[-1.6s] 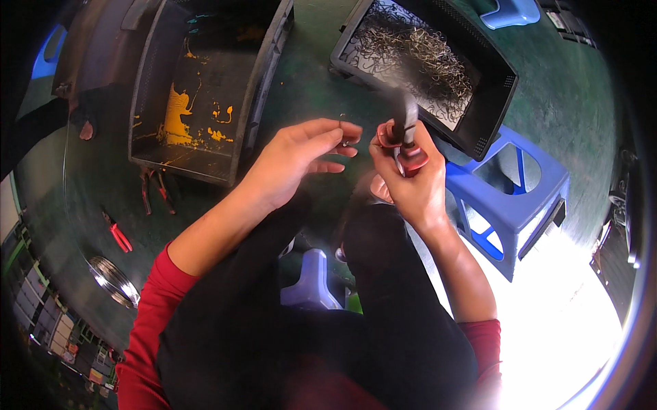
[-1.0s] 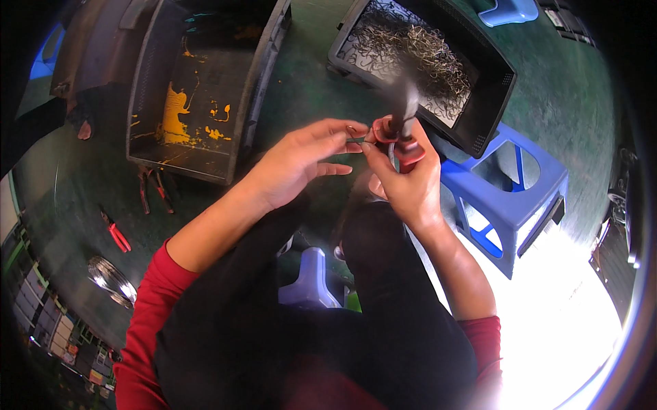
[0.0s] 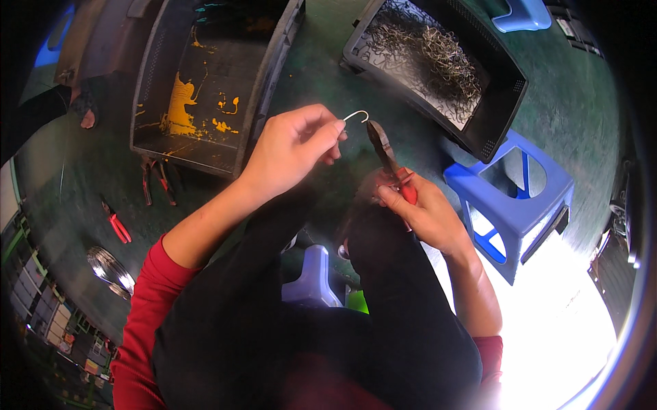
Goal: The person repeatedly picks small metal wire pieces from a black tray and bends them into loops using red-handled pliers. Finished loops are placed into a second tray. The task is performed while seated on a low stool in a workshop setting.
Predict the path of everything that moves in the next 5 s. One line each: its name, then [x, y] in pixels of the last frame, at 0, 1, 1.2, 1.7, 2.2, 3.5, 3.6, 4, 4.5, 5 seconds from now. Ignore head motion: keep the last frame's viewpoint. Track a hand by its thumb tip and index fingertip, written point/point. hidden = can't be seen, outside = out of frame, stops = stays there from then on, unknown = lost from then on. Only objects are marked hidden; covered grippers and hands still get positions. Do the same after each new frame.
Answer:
red-handled pliers: [393, 167] [393, 159] [394, 157] [394, 161] [390, 167] [389, 169] [389, 168] [408, 136] [416, 140] [367, 173]
black tray with yellow paint stains: [212, 78] [212, 78] [212, 78] [212, 78] [212, 78] [212, 78] [212, 78] [212, 78] [212, 78] [203, 67]
small bent metal wire piece: [354, 115] [350, 124] [350, 123] [338, 129] [338, 127] [343, 126] [339, 128] [379, 85] hidden hidden
left hand: [342, 127]/[339, 141] [344, 136]/[337, 168] [346, 132]/[342, 168] [341, 117]/[347, 117] [330, 108]/[338, 112] [328, 98]/[344, 110] [321, 95]/[337, 114] [310, 102]/[323, 119] [268, 105]/[274, 102] [261, 137]/[252, 103]
right hand: [380, 190]/[383, 185] [402, 181]/[412, 163] [401, 180]/[412, 161] [401, 190]/[408, 161] [396, 191]/[403, 164] [395, 193]/[406, 173] [398, 189]/[409, 166] [405, 158]/[415, 145] [402, 145]/[401, 146] [363, 189]/[370, 181]

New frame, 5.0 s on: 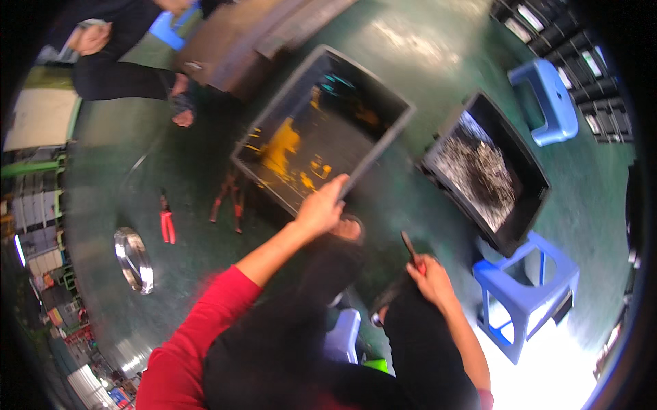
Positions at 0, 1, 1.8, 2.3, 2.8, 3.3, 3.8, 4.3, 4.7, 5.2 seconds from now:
red-handled pliers: [415, 256] [417, 261] [421, 254] [424, 240] [425, 248] [433, 253] [437, 256] [437, 252] [438, 250] [439, 259]
small bent metal wire piece: hidden hidden [315, 119] [396, 194] [405, 214] [415, 223] [420, 226] [422, 223] [423, 220] [418, 210]
left hand: [342, 204]/[343, 175] [304, 149]/[304, 145] [318, 115]/[316, 115] [390, 193]/[403, 192] [397, 210]/[409, 211] [409, 219]/[425, 222] [409, 226]/[427, 225] [418, 227]/[432, 225] [420, 222]/[433, 220] [417, 205]/[423, 204]
right hand: [409, 268]/[415, 263] [411, 272]/[416, 268] [412, 264]/[417, 252] [418, 257]/[416, 241] [419, 266]/[416, 253] [425, 266]/[422, 267] [424, 263]/[428, 268] [427, 258]/[435, 262] [426, 259]/[429, 256] [437, 267]/[416, 274]

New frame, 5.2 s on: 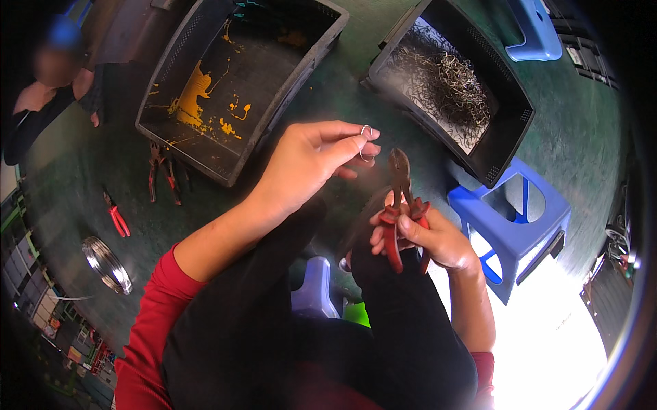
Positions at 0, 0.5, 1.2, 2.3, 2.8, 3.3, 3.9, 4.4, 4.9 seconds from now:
red-handled pliers: [403, 203] [395, 213] [407, 197] [407, 197] [407, 194] [406, 192] [403, 193] [402, 197] [397, 201]
small bent metal wire piece: [364, 143] [370, 137] [367, 149] [379, 161] [377, 159] [377, 157] [364, 149] stops
left hand: [360, 137]/[372, 134] [365, 140]/[377, 129] [348, 140]/[370, 135] [365, 168]/[387, 164] [367, 168]/[387, 160] [373, 160]/[382, 160] [366, 143]/[374, 140] [367, 139]/[383, 137] [367, 144]/[392, 147]
right hand: [400, 218]/[376, 223] [406, 221]/[363, 251] [393, 215]/[392, 214] [391, 212]/[401, 211] [393, 203]/[402, 196] [393, 208]/[398, 203] [413, 212]/[417, 185] [409, 214]/[412, 198] [389, 215]/[400, 213]

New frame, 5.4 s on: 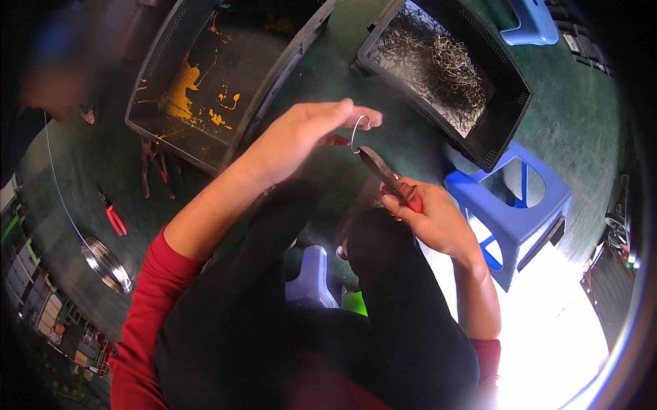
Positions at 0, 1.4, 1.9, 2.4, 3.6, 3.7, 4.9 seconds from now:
small bent metal wire piece: [356, 131] [343, 127] [356, 132] [357, 138] [355, 135] [356, 135] [361, 123]
left hand: [348, 108]/[372, 120] [332, 111]/[342, 113] [333, 148]/[344, 145] [336, 154]/[344, 149] [349, 124]/[367, 130] [349, 126]/[365, 132] [349, 136]/[349, 137]
right hand: [384, 200]/[391, 198] [390, 202]/[392, 198] [385, 208]/[394, 196] [383, 214]/[387, 200] [392, 203]/[404, 195] [392, 202]/[404, 195] [387, 197]/[395, 182]

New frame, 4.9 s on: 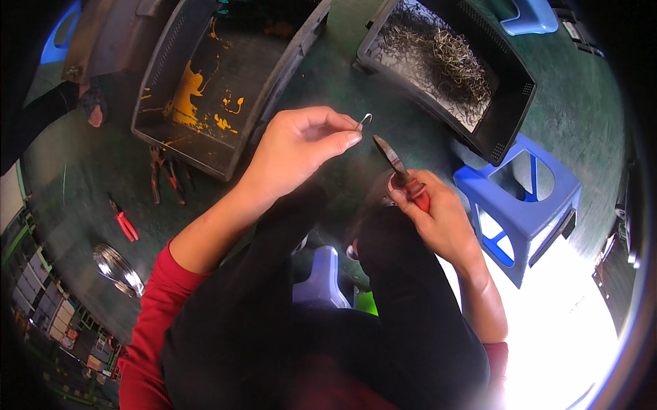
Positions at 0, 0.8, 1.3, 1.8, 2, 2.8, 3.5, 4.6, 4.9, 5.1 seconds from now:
red-handled pliers: [404, 176] [409, 171] [403, 173] [404, 166] [404, 165] [401, 157] [404, 158] [408, 177] [409, 170] [431, 154]
small bent metal wire piece: [363, 122] [373, 132] [378, 130] [379, 121] [379, 119] [379, 112] [368, 127] [379, 134] [376, 133] [398, 100]
left hand: [352, 135]/[353, 136] [350, 119]/[354, 133] [360, 122]/[361, 151] [361, 120]/[366, 153] [361, 121]/[366, 152] [361, 128]/[367, 136] [350, 140]/[350, 153] [367, 142]/[375, 160] [367, 141]/[374, 157] [336, 110]/[346, 121]
right hand: [394, 195]/[401, 180] [400, 185]/[405, 180] [391, 191]/[400, 179] [395, 178]/[406, 174] [398, 176]/[409, 169] [391, 172]/[399, 160] [393, 174]/[406, 161] [394, 188]/[390, 198] [396, 181]/[402, 189] [417, 156]/[410, 170]

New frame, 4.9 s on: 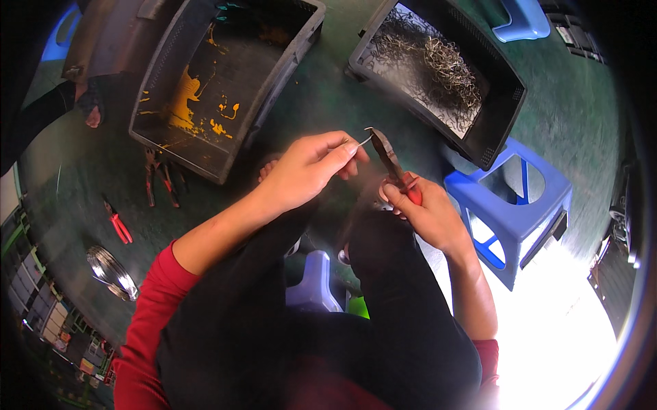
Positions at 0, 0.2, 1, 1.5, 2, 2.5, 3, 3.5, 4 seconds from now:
red-handled pliers: [398, 174] [420, 159] [438, 143] [429, 147] [414, 158] [376, 177] [377, 179] [384, 178] [387, 176]
small bent metal wire piece: [366, 138] [388, 107] hidden hidden hidden hidden hidden hidden hidden
small bent metal wire piece: hidden hidden [257, 58] [261, 59] [259, 72] [334, 129] [340, 137] [347, 139] [354, 142]
left hand: [357, 146]/[364, 161] [327, 116]/[337, 127] [237, 71]/[248, 58] [257, 54]/[250, 56] [253, 63]/[260, 62] [325, 128]/[339, 124] [329, 134]/[340, 132] [334, 140]/[353, 141] [338, 151]/[357, 145]
right hand: [386, 185]/[392, 193] [406, 160]/[400, 175] [444, 130]/[414, 137] [433, 136]/[409, 143] [400, 173]/[391, 161] [368, 201]/[370, 181] [370, 202]/[372, 183] [372, 199]/[372, 195] [373, 193]/[381, 188]

